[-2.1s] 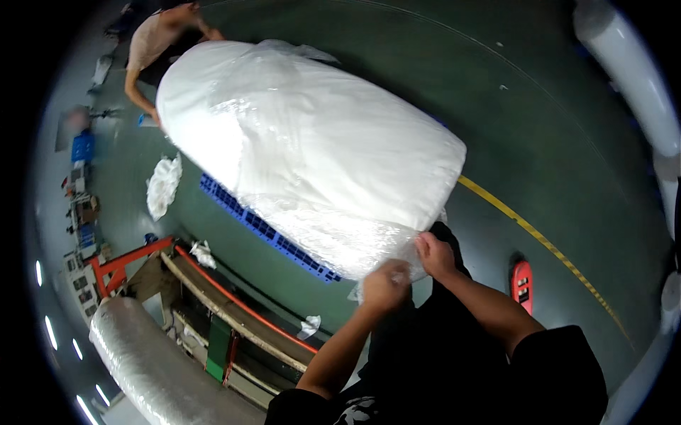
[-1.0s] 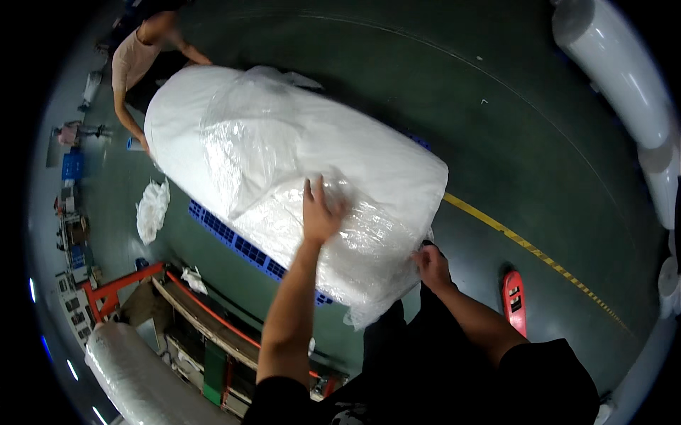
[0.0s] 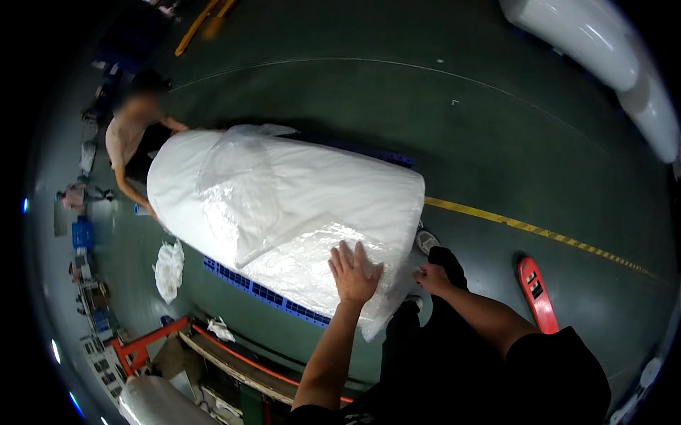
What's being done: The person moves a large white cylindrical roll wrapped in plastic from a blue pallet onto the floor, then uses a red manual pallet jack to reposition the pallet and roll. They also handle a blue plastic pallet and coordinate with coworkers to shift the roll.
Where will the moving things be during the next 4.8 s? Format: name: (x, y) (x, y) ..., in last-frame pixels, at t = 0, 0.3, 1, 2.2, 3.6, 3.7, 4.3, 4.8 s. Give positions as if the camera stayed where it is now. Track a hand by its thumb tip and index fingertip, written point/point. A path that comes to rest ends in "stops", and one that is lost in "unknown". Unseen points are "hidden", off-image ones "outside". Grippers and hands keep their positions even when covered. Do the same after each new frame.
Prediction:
large white fabric roll: (289, 218) (310, 193) (337, 192) (315, 212) (304, 238) (304, 240) (279, 233) (268, 238)
clear plastic wrapping sheet: (277, 234) (280, 218) (278, 166) (259, 163) (277, 172) (279, 167) (235, 202) (224, 224)
left hand: (380, 267)/(358, 244) (380, 265)/(355, 249) (394, 241)/(371, 225) (370, 270)/(340, 270) (340, 322)/(320, 320) (340, 323)/(320, 321) (352, 319)/(334, 317) (366, 312)/(345, 310)
right hand: (413, 277)/(419, 275) (410, 287)/(411, 286) (413, 209)/(413, 208) (420, 182)/(418, 194) (419, 222)/(416, 224) (422, 222)/(421, 225) (416, 192)/(409, 202) (360, 161)/(369, 172)

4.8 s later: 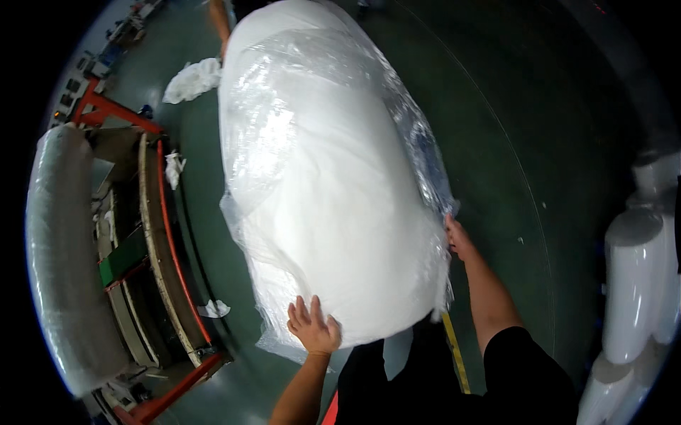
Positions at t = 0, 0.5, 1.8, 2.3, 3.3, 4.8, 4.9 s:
large white fabric roll: (325, 170) (321, 163) (329, 187) (334, 198) (334, 198) (322, 186) (317, 186)
clear plastic wrapping sheet: (309, 112) (305, 107) (307, 168) (321, 188) (366, 194) (336, 197) (326, 196)
left hand: (330, 322)/(317, 303) (323, 318)/(312, 301) (320, 353)/(312, 337) (324, 361)/(313, 350) (408, 335)/(397, 332) (304, 340)/(279, 328) (305, 352)/(277, 330)
right hand: (457, 215)/(446, 225) (444, 226)/(448, 221) (423, 297)/(436, 286) (449, 294)/(448, 296) (412, 342)/(416, 336) (405, 323)/(409, 312) (409, 318)/(412, 312)

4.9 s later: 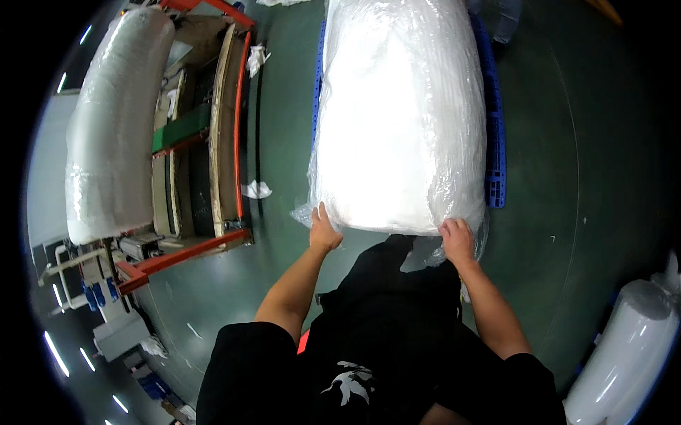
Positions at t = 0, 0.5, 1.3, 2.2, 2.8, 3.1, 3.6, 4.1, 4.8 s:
large white fabric roll: (399, 96) (394, 94) (395, 78) (392, 97) (399, 127) (402, 120) (403, 107) stops
clear plastic wrapping sheet: (406, 101) (397, 94) (392, 78) (388, 103) (388, 133) (387, 129) (379, 134) (411, 141) (427, 123)
left hand: (337, 233)/(320, 204) (332, 230)/(334, 227) (356, 237)/(357, 224) (356, 235)/(361, 234) (349, 232)/(356, 240) (381, 233)/(384, 235) (328, 243)/(329, 244) (432, 263)/(425, 253) (431, 254)/(427, 257)
right hand: (441, 231)/(446, 226) (458, 228)/(459, 222) (444, 235)/(446, 226) (451, 235)/(454, 219) (464, 233)/(469, 217) (467, 230)/(473, 210) (469, 237)/(469, 223) (478, 268)/(481, 260) (482, 284)/(490, 272)

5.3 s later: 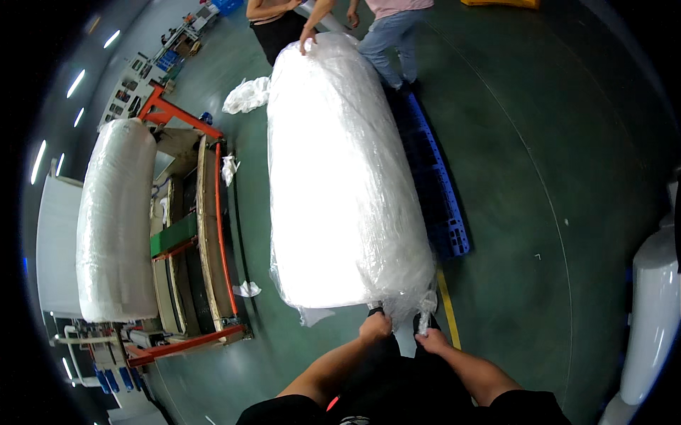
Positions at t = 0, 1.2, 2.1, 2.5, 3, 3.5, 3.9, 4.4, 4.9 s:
clear plastic wrapping sheet: (351, 181) (347, 183) (346, 184) (344, 181) (347, 178) (331, 171) (336, 167) (334, 167) (341, 162)
left hand: (389, 314)/(382, 323) (390, 313)/(386, 316) (371, 284)/(365, 288) stops
right hand: (416, 337)/(424, 338) (382, 338)/(382, 345) (396, 314)/(399, 293) (426, 313)/(430, 299) (475, 318)/(478, 315) (465, 305)/(468, 303) (478, 307)/(480, 310) (473, 302)/(474, 303) (473, 304)/(473, 304)

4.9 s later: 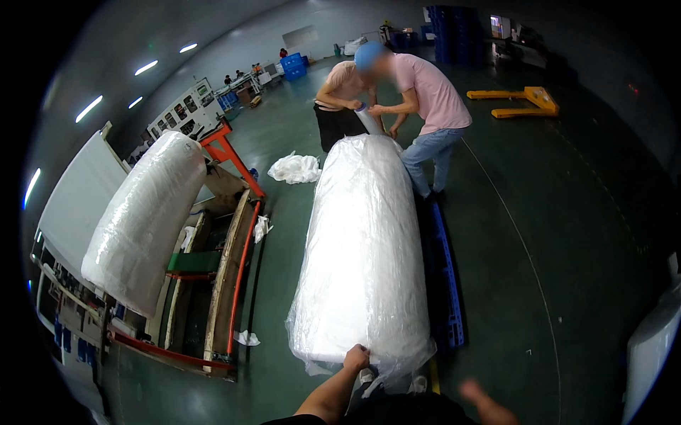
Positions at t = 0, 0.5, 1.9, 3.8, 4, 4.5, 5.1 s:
clear plastic wrapping sheet: (370, 250) (370, 255) (371, 254) (369, 270) (361, 279) (347, 315) (386, 319)
left hand: (369, 351)/(364, 352) (367, 353)/(362, 354) (367, 352)/(362, 353) (365, 352)/(362, 353) (369, 352)/(366, 353) outside outside
right hand: (460, 388)/(460, 388) (459, 388)/(458, 389) (457, 386)/(460, 385) (446, 384)/(446, 383) (430, 379)/(432, 375) (405, 385)/(408, 377) (463, 424)/(463, 422)

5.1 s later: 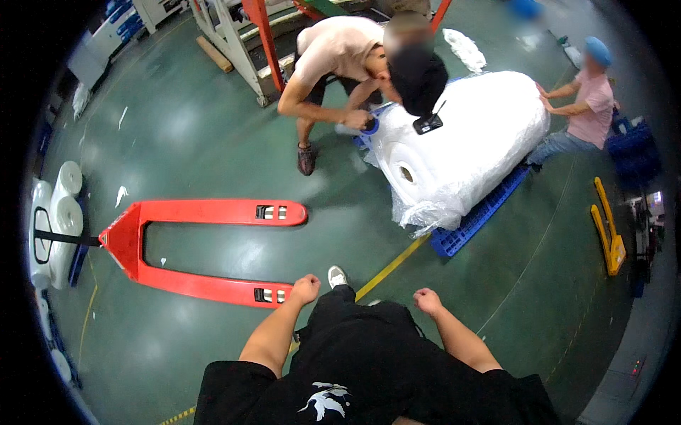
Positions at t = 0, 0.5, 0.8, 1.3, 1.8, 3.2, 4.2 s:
left hand: (318, 283)/(314, 283) (306, 335)/(302, 334) (292, 353)/(289, 350) (298, 350)/(295, 345) (249, 350)/(247, 347) (264, 348)/(263, 343) (264, 346)/(262, 341)
right hand: (416, 297)/(416, 297) (408, 357)/(408, 357) (401, 401)/(403, 402) (381, 367)/(382, 366) (350, 376)/(353, 375) (348, 386)/(352, 385) (347, 389)/(351, 387)

